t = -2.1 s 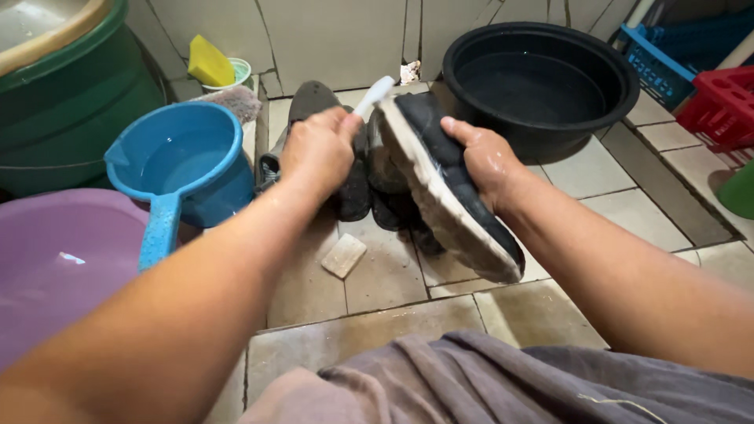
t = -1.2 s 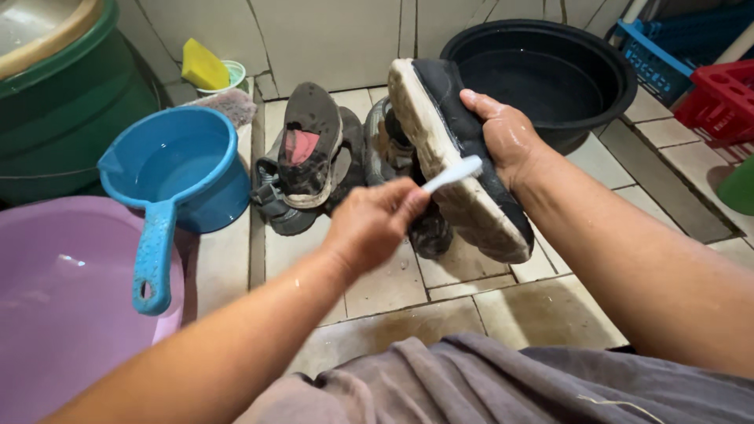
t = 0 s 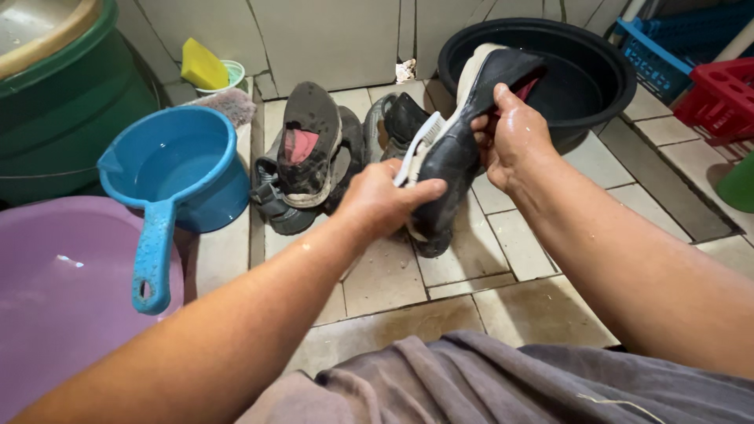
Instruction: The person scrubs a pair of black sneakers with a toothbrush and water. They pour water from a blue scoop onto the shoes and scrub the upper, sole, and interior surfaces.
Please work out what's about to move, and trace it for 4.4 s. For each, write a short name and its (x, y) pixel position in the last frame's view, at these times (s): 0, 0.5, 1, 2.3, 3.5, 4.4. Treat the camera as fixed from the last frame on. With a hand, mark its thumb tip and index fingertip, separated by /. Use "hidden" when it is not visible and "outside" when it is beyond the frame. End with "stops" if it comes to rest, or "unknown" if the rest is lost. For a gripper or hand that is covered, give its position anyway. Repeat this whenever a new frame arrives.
black sneaker with white sole: (465, 135) (474, 133) (465, 133) (484, 182) (482, 175) (441, 175)
white toothbrush: (412, 155) (392, 121) (385, 107) (413, 163) (357, 165) (390, 139)
left hand: (443, 185)/(417, 178) (395, 171)/(400, 156) (383, 160)/(381, 135) (399, 170)/(398, 185) (355, 174)/(367, 194) (383, 140)/(384, 154)
right hand: (501, 86)/(485, 111) (456, 128)/(441, 137) (443, 135)/(435, 140) (408, 216)/(419, 201) (425, 209)/(439, 201) (468, 155)/(425, 150)

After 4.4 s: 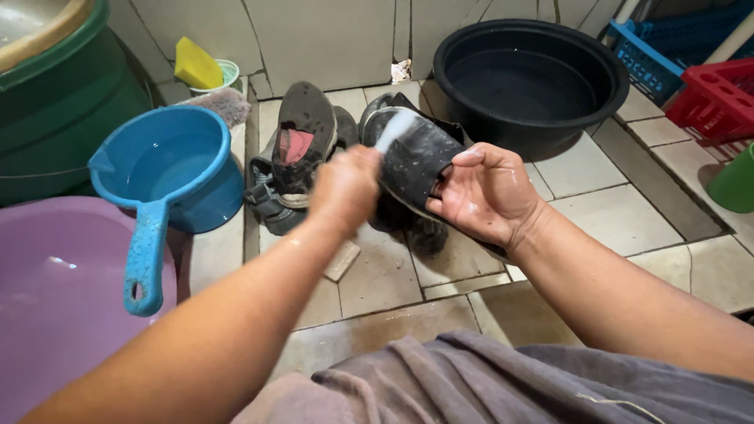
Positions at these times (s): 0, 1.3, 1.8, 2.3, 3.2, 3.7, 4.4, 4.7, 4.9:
black sneaker with white sole: (434, 177) (429, 163) (442, 164) (433, 179) (457, 167) (460, 178) (481, 111) (502, 102) (491, 130)
white toothbrush: (383, 141) (403, 137) (378, 124) (369, 132) (395, 159) (406, 140) (407, 226) (353, 180) (430, 166)
left hand: (376, 142)/(377, 156) (395, 136)/(391, 147) (368, 124)/(368, 135) (359, 137)/(357, 152) (380, 167)/(376, 187) (390, 152)/(390, 168) (397, 229)/(388, 234) (346, 190)/(355, 212) (413, 180)/(417, 199)
right hand: (459, 156)/(417, 152) (530, 79)/(409, 105) (547, 84)/(425, 107) (535, 101)/(417, 137) (454, 133)/(435, 147) (457, 126)/(434, 139) (525, 53)/(499, 57) (546, 78)/(481, 58) (524, 100)/(484, 90)

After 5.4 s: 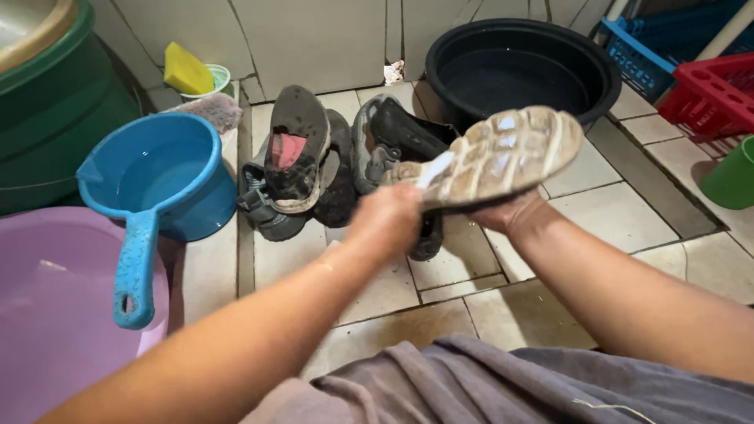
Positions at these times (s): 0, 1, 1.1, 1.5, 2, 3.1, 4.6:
black sneaker with white sole: (483, 163) (466, 173) (463, 170) (463, 170) (454, 163) (457, 145) (450, 172)
white toothbrush: (424, 180) (385, 197) (416, 189) (417, 204) (443, 174) (460, 99) (406, 194)
left hand: (411, 192)/(412, 200) (384, 200)/(386, 216) (410, 202)/(413, 215) (405, 210)/(407, 231) (430, 183)/(431, 194) (448, 102)/(443, 121) (397, 205)/(399, 223)
right hand: (502, 136)/(464, 125) (471, 151)/(453, 146) (470, 147)/(451, 145) (470, 139)/(455, 138) (447, 126)/(437, 133) (520, 67)/(487, 71) (523, 114)/(511, 115)

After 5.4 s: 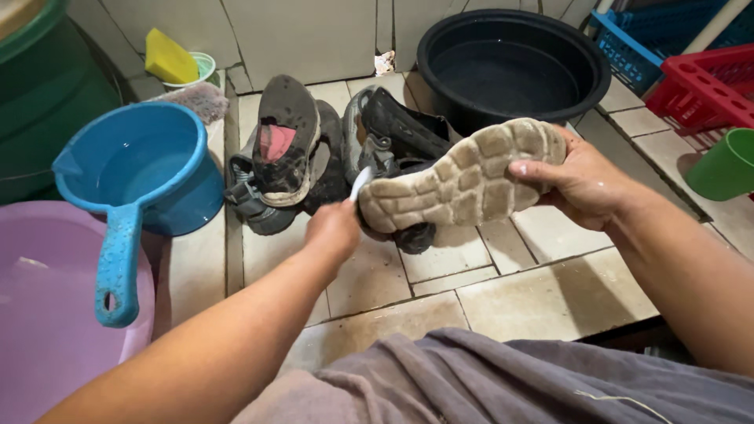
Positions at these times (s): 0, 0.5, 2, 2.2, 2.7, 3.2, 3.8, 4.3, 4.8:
black sneaker with white sole: (462, 179) (464, 187) (471, 173) (475, 172) (459, 183) (460, 186) (462, 196) (458, 197) (449, 202)
white toothbrush: (355, 193) (352, 206) (475, 135) (491, 133) (360, 200) (375, 200) (360, 203) (369, 205) (363, 203)
left hand: (351, 203)/(353, 214) (348, 211)/(344, 228) (469, 153)/(464, 156) (474, 140)/(471, 165) (351, 217)/(349, 223) (369, 209)/(369, 221) (354, 213)/(353, 221) (362, 214)/(362, 225) (356, 208)/(357, 217)
right hand: (513, 168)/(508, 138) (519, 187)/(524, 150) (487, 174)/(491, 134) (486, 171)/(485, 126) (508, 181)/(504, 141) (509, 189)/(506, 148) (523, 203)/(522, 175) (518, 203)/(516, 174) (507, 196)/(499, 175)

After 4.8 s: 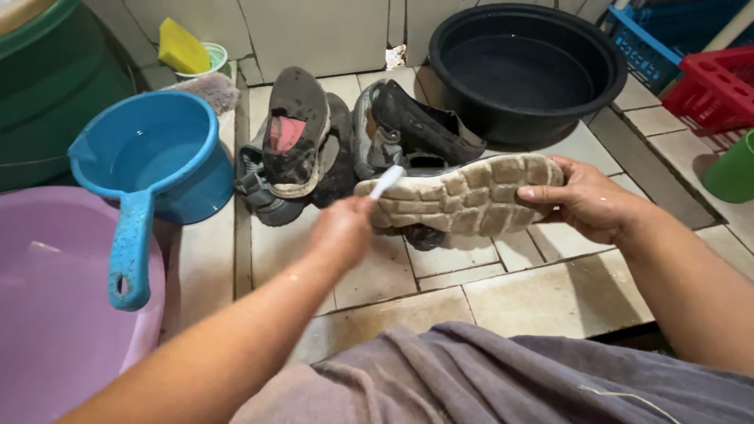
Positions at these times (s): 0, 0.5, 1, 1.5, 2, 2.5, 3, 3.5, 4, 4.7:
black sneaker with white sole: (462, 196) (446, 191) (433, 193) (439, 179) (420, 153) (419, 157) (437, 168) (446, 195) (448, 213) (443, 218)
white toothbrush: (376, 193) (392, 192) (418, 194) (345, 168) (480, 153) (505, 161) (395, 151) (335, 203) (361, 181) (407, 172)
left hand: (369, 198)/(369, 207) (381, 201)/(382, 211) (398, 198)/(399, 210) (340, 174)/(337, 189) (464, 162)/(457, 181) (496, 163)/(478, 182) (389, 162)/(386, 177) (330, 215)/(329, 219) (357, 193)/(355, 199) (392, 177)/(389, 191)
right hand: (521, 190)/(513, 169) (517, 167)/(507, 180) (507, 203)/(485, 207) (509, 171)/(496, 164) (482, 177)/(480, 168) (480, 167)/(484, 169) (486, 177)/(486, 175) (499, 216)/(503, 205) (412, 210)/(432, 164) (418, 197)/(426, 171)

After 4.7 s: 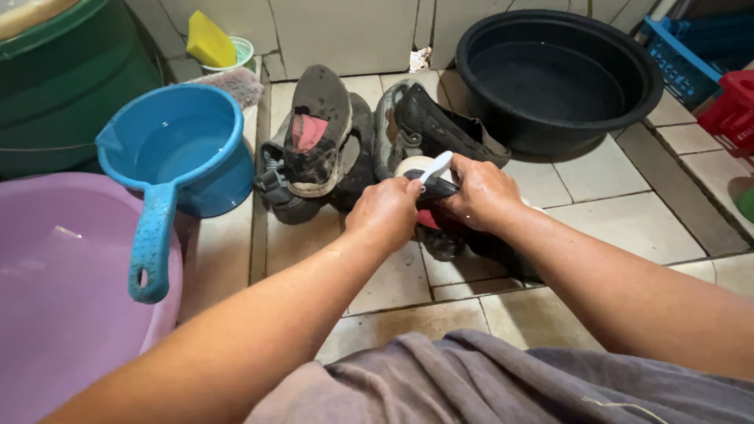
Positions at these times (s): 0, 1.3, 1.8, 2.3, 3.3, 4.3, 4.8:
black sneaker with white sole: (459, 224) (487, 198) (484, 197) (461, 126) (445, 186) (438, 202) (443, 211)
white toothbrush: (425, 175) (428, 137) (439, 131) (408, 74) (423, 190) (361, 192) (339, 203)
left hand: (410, 180)/(406, 194) (418, 144)/(412, 168) (425, 144)/(421, 178) (397, 88)/(400, 128) (412, 199)/(405, 214) (353, 203)/(348, 208) (337, 210)/(332, 222)
right hand: (435, 201)/(444, 175) (477, 155)/(465, 114) (472, 153)/(462, 114) (506, 96)/(505, 53) (489, 186)/(490, 125) (487, 195)/(496, 157) (502, 197)/(507, 181)

